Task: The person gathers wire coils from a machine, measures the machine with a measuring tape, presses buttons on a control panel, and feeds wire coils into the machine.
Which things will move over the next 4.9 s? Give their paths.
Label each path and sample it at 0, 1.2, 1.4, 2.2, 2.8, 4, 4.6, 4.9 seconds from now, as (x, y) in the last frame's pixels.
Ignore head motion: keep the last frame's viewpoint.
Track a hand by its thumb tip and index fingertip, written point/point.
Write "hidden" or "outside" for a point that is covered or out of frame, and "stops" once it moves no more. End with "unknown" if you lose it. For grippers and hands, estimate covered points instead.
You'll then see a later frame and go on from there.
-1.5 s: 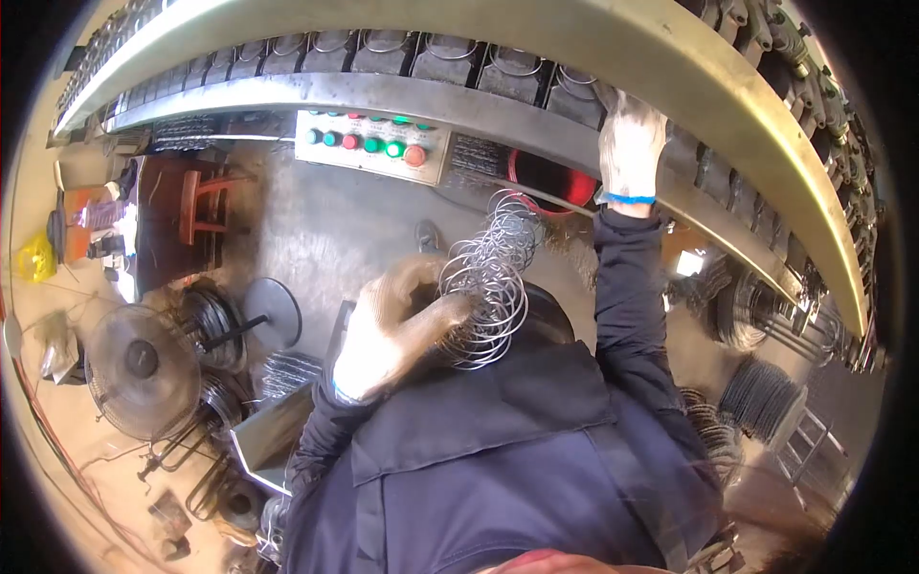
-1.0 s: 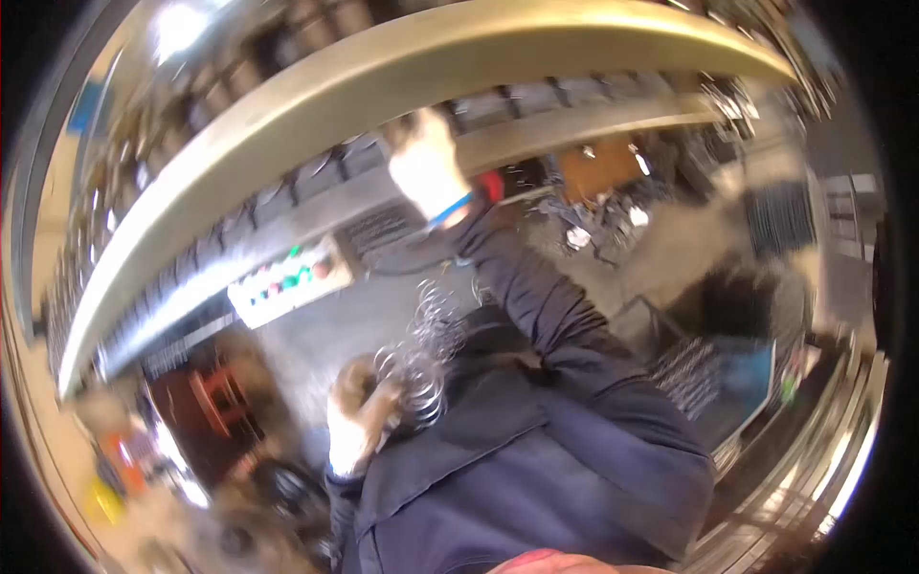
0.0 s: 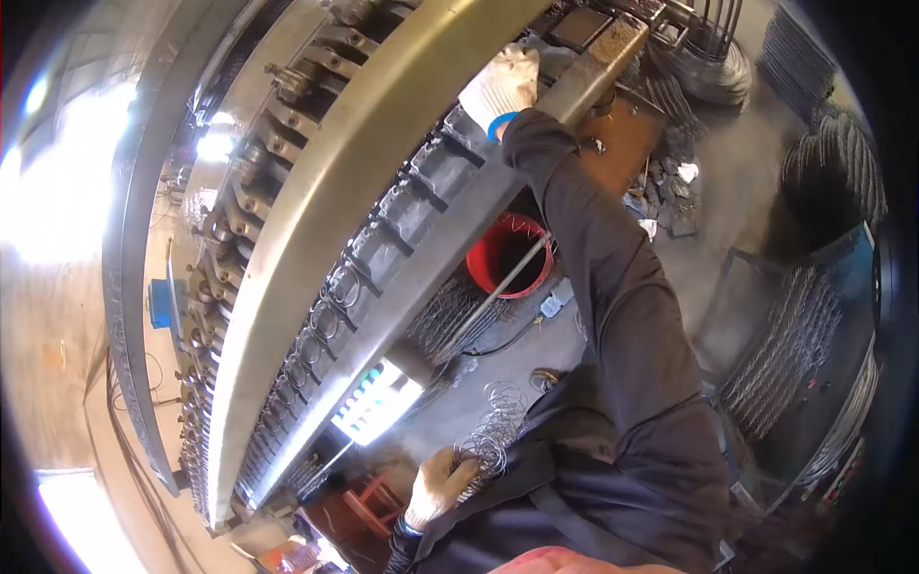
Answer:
bunch of wire coil springs: (491, 435) (454, 473) (449, 475) (500, 444) (526, 434) (580, 416) (483, 465) (389, 539)
left hand: (473, 463)/(467, 462) (438, 487)/(445, 479) (437, 490)/(440, 483) (483, 462)/(490, 459) (506, 451)/(515, 452) (579, 434)/(574, 433) (466, 483)/(476, 487) (385, 547)/(397, 541)
right hand: (459, 76)/(479, 64) (410, 259)/(414, 254) (408, 259)/(412, 252) (420, 267)/(418, 259) (429, 273)/(428, 260) (446, 258)/(447, 260) (387, 373)/(381, 364) (359, 516)/(350, 514)

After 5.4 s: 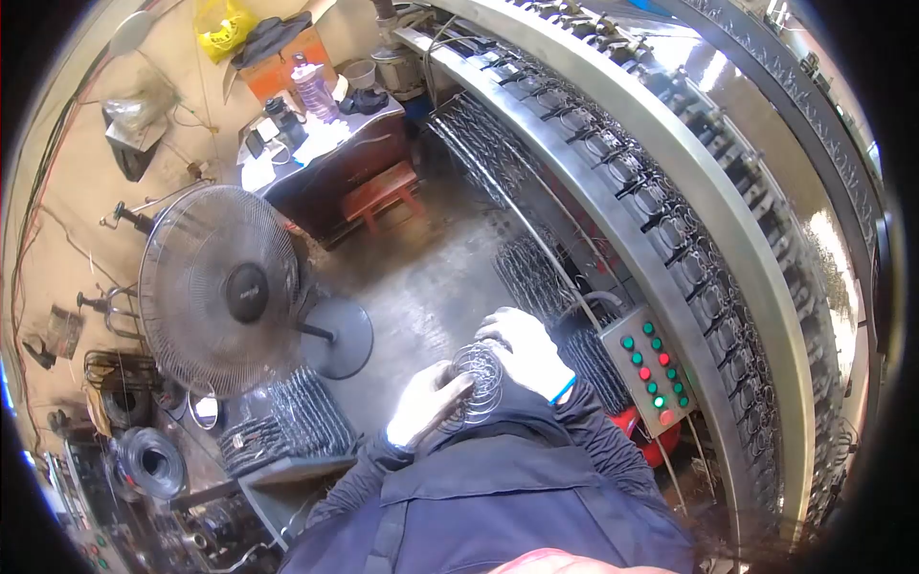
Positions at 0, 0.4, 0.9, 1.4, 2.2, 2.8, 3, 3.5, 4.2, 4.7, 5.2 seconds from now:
bunch of wire coil springs: (478, 382) (452, 256) (454, 150) (412, 78) (403, 75) (407, 59) (409, 66) (417, 59) (431, 64) (448, 71) (464, 80)
left hand: (469, 379)/(469, 376) (446, 244)/(448, 250) (450, 138)/(450, 146) (400, 77)/(406, 84) (392, 73)/(399, 81) (395, 58)/(396, 62) (394, 63)/(403, 70) (409, 54)/(413, 62) (425, 61)/(432, 66) (435, 68)/(442, 74) (451, 75)/(459, 83)
right hand: (492, 345)/(487, 332) (462, 228)/(457, 224) (465, 139)/(465, 136) (456, 65)/(460, 60) (516, 58)/(520, 49) (459, 53)/(467, 50) (499, 61)/(506, 53) (443, 36)/(448, 45) (458, 58)/(462, 61) (531, 102)/(535, 91) (562, 122)/(573, 117)

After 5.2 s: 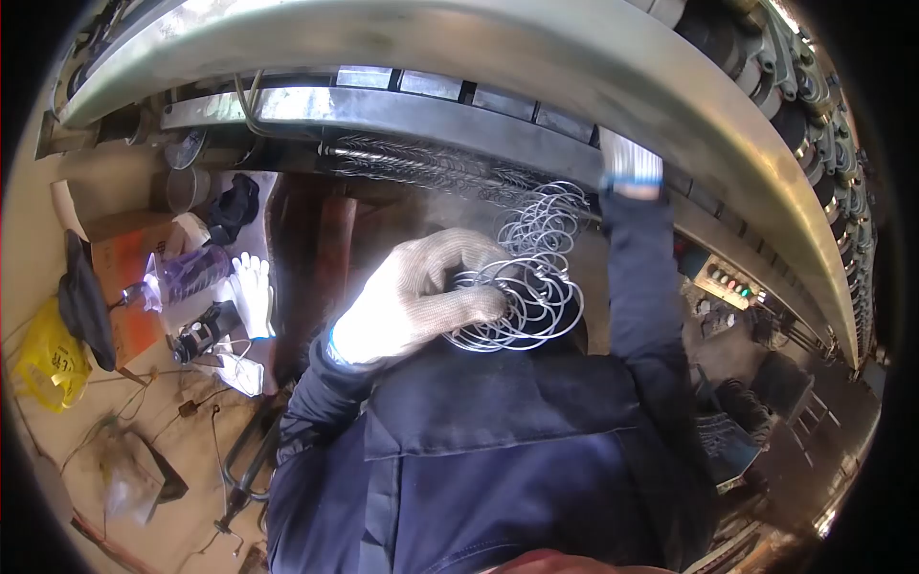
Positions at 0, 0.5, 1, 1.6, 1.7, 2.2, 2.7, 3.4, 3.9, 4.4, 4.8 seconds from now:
bunch of wire coil springs: (523, 284) (597, 303) (625, 312) (660, 338) (665, 343) (667, 367) (717, 351) (745, 349) (760, 354) (769, 350) (779, 357)
left hand: (503, 312)/(497, 274) (593, 313)/(578, 281) (620, 313)/(611, 287) (651, 332)/(647, 315) (655, 335)/(651, 318) (666, 374)/(653, 361) (711, 363)/(697, 353) (743, 359)/(731, 348) (758, 362)/(749, 354) (768, 353)/(761, 346) (778, 360)/(770, 354)
right hand: (603, 114)/(610, 91) (653, 233)/(634, 200) (662, 235)/(652, 210) (705, 173)/(711, 158) (709, 210)/(709, 193) (674, 346)/(668, 329) (731, 193)/(736, 177) (752, 223)/(757, 208) (774, 243)/(779, 232) (770, 309)/(769, 292) (782, 277)/(787, 264)

